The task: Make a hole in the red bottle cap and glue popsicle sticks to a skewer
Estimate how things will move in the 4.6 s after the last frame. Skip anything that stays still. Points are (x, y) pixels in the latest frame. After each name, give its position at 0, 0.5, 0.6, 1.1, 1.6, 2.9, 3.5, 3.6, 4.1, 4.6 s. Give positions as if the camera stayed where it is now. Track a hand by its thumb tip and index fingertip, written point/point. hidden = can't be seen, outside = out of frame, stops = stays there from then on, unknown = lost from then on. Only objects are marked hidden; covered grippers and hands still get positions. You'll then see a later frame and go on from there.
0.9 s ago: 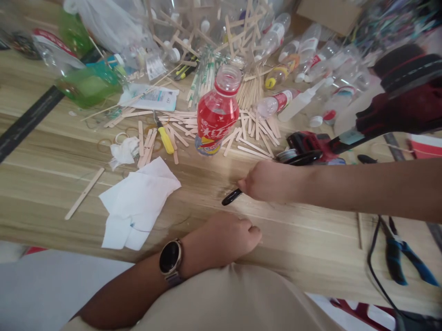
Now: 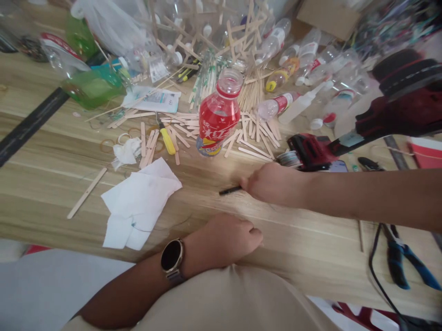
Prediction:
red bottle cap: (244, 186) (244, 186) (244, 186) (241, 172) (242, 200) hidden (248, 189) (241, 182) (252, 184) (293, 192)
black-handled scissors: (235, 189) (242, 175) (244, 174) (251, 165) (286, 200) (286, 200) (322, 228) (320, 222) (302, 188) (302, 188)
left hand: (258, 246)/(247, 243) (257, 245)/(247, 242) (256, 245)/(246, 242) (253, 221)/(243, 222) (249, 207)/(247, 199) (236, 188)/(237, 202) (253, 185)/(243, 201) (243, 167)/(239, 194) (250, 160)/(257, 200) (293, 185)/(284, 196)
right hand: (257, 186)/(250, 187) (258, 183)/(253, 184) (257, 184)/(253, 184) (258, 173)/(259, 171) (259, 206)/(270, 220) (259, 199)/(259, 208) (261, 199)/(273, 219) (264, 196)/(273, 215) (274, 195)/(269, 180) (289, 195)/(298, 182)

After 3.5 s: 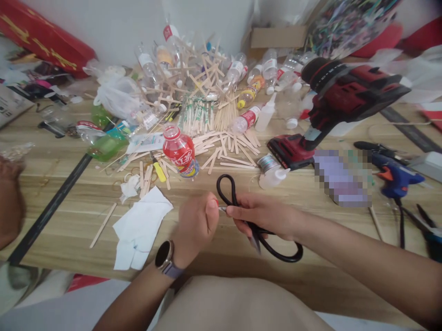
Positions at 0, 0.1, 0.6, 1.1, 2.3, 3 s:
red bottle cap: (215, 200) (204, 196) (211, 196) (247, 197) (225, 188) (224, 188)
black-handled scissors: (249, 223) (247, 218) (235, 193) stops
left hand: (216, 196)/(214, 211) (200, 184)/(205, 206) (205, 177)/(217, 209) (239, 190)/(246, 201) (220, 182)/(235, 186) (219, 180)/(230, 186)
right hand: (223, 207)/(241, 225) (225, 205)/(241, 221) (236, 202)/(233, 189) (245, 200)/(246, 187) (283, 177)/(283, 173) (336, 143)/(346, 139)

